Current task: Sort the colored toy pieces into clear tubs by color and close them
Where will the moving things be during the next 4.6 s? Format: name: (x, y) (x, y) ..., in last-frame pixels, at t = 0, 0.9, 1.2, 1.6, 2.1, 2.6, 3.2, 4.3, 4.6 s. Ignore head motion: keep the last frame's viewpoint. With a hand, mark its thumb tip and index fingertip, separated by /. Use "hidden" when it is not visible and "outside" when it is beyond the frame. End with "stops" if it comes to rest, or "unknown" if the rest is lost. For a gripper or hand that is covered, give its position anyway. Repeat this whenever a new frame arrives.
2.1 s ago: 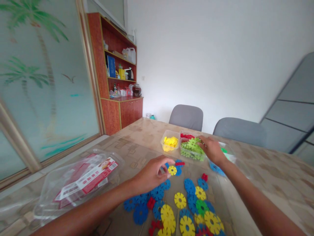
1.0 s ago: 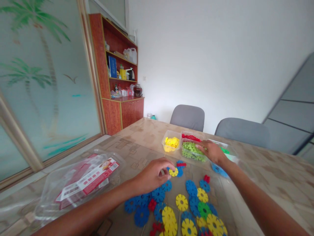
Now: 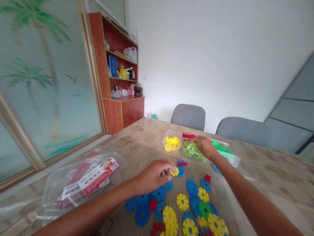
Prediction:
red toothed ring piece: (207, 233) (207, 233) (207, 233) (207, 233) (207, 233) (213, 223) (200, 178) (187, 132) (186, 135)
red toothed ring piece: (158, 229) (158, 229) (158, 229) (158, 229) (158, 229) (160, 231) (161, 225) (169, 188) (170, 177)
small red cube block: (153, 204) (153, 204) (153, 204) (162, 205) (159, 212) hidden hidden hidden hidden
left hand: (171, 178)/(177, 174) (147, 180)/(155, 167) (150, 207)/(164, 187) (163, 215)/(169, 206) (159, 230)/(168, 213) (155, 235)/(167, 223) outside/(168, 231) (165, 193)/(168, 190) (167, 180)/(169, 179)
right hand: (191, 145)/(191, 142) (216, 178)/(208, 173) (219, 189)/(207, 174) (209, 191)/(207, 193) outside (206, 220)/(208, 230) (197, 178)/(193, 180) (188, 129)/(189, 126) (186, 135)/(185, 133)

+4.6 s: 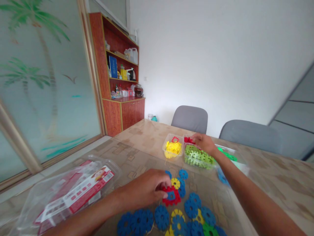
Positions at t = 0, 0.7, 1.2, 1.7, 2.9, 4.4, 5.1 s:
red toothed ring piece: (171, 196) (190, 136) hidden hidden hidden hidden hidden
small red toothed piece: (175, 140) (175, 140) (174, 140) (181, 134) hidden hidden hidden
bunch of blue snowflake discs: hidden hidden hidden hidden (163, 218) (150, 225) (148, 211)
bunch of blue snowflake discs: hidden hidden hidden hidden hidden (220, 212) (210, 220)
left hand: (168, 197)/(169, 195) (165, 181)/(166, 173) (147, 229)/(157, 203) (149, 228)/(158, 201) (162, 232)/(166, 213) outside/(155, 222) (139, 228)/(154, 208)
right hand: (189, 140)/(188, 138) (188, 137)/(189, 136) (177, 136)/(178, 134) (182, 136)/(184, 133) outside/(211, 229) (223, 210)/(227, 213) (207, 221)/(207, 216)

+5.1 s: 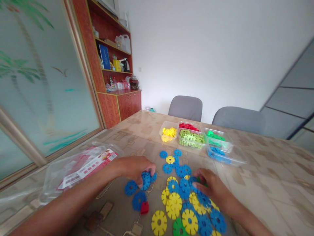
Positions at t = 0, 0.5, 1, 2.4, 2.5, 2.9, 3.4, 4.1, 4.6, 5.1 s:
bunch of blue snowflake discs: (148, 179) (151, 176) (153, 174) hidden hidden hidden hidden hidden hidden hidden
bunch of blue snowflake discs: (197, 183) (202, 186) (210, 202) (223, 151) (230, 149) (223, 154) hidden hidden hidden hidden
bunch of blue snowflake discs: hidden hidden hidden (138, 200) (138, 200) (138, 200) (138, 200) (134, 203) (135, 205) (170, 183)
bunch of blue snowflake discs: hidden hidden hidden hidden hidden (209, 224) (209, 224) (209, 224) (204, 223) (201, 224)
left hand: (141, 190)/(152, 177) (147, 183)/(155, 174) (150, 181)/(155, 173) (170, 175)/(171, 169) (169, 172)/(170, 168) (162, 160)/(165, 160) (137, 191)/(151, 176) (134, 203)/(139, 195) (131, 213)/(137, 197) (168, 187)/(176, 179)
right hand: (194, 183)/(195, 180) (202, 182)/(206, 185) (209, 208)/(208, 199) (222, 153)/(223, 152) (229, 149)/(230, 150) (234, 153)/(231, 153) outside/(204, 199) (210, 221)/(208, 218) (211, 234)/(203, 225) (202, 232)/(193, 212)

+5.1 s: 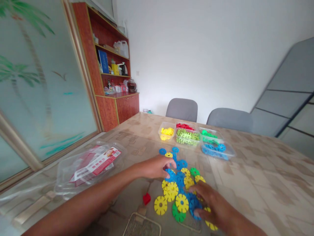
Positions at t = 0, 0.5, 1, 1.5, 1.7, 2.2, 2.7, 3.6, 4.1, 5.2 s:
bunch of blue snowflake discs: (169, 173) (165, 163) (165, 165) (166, 164) (172, 161) (171, 164) (170, 165) (173, 163) hidden hidden
bunch of blue snowflake discs: (196, 206) (200, 190) (186, 163) (187, 161) (183, 159) (179, 163) (181, 165) (181, 161) hidden hidden
left hand: (168, 177)/(174, 170) (164, 166)/(166, 162) (164, 169)/(169, 163) (167, 168)/(167, 160) (173, 163)/(170, 157) (172, 165)/(170, 158) (171, 169)/(170, 163) (175, 168)/(171, 160) (172, 162)/(171, 155) (164, 156)/(170, 150)
right hand: (196, 211)/(189, 196) (199, 192)/(197, 188) (185, 163)/(184, 160) (186, 163)/(189, 161) (182, 159)/(184, 158) (176, 162)/(178, 163) (178, 168)/(177, 164) (177, 161)/(176, 160) unknown

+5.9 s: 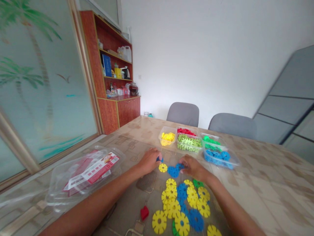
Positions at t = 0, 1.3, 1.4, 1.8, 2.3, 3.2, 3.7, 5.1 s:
stack of blue snowflake discs: (175, 170) (170, 163) (170, 160) (171, 163) (172, 166) (173, 172) (177, 176) (197, 158)
bunch of blue snowflake discs: hidden (183, 192) (183, 192) (184, 192) (186, 192) (183, 195) (184, 176) hidden
left hand: (159, 163)/(161, 161) (171, 167)/(165, 165) (171, 163)/(165, 162) (174, 165)/(167, 164) (172, 168)/(165, 167) (172, 174)/(167, 172) (174, 178)/(169, 175) (194, 162)/(189, 160)
right hand: (180, 172)/(180, 167) (174, 167)/(174, 164) (176, 173)/(175, 168) (189, 201)/(184, 190) (188, 200)/(180, 190) (187, 205)/(179, 193) (183, 184)/(186, 177) (197, 158)/(197, 159)

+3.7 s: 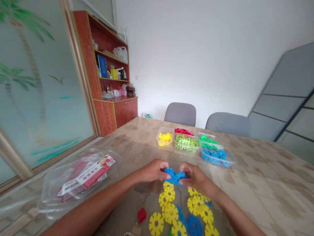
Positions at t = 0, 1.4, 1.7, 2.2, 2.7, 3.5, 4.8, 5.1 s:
stack of blue snowflake discs: (174, 176) (194, 157) (216, 151) (214, 153) hidden hidden hidden hidden
bunch of yellow snowflake discs: hidden (168, 193) (168, 193) (168, 201) (161, 191) (160, 194) (169, 188) (170, 190)
bunch of yellow snowflake discs: hidden (198, 198) (198, 198) (196, 199) (196, 198) (200, 206) (176, 187) (177, 189)
left hand: (171, 178)/(166, 176) (190, 162)/(186, 160) (176, 170)/(176, 170) (173, 222)/(181, 209) (163, 199)/(169, 170) (163, 191)/(165, 189) (173, 194)/(173, 189) (174, 196)/(171, 188)
right hand: (180, 184)/(183, 176) (193, 158)/(194, 158) (218, 146)/(220, 147) (197, 202)/(192, 194) (194, 203)/(190, 190) (207, 212)/(194, 203) (177, 184)/(169, 179) (177, 186)/(175, 171)

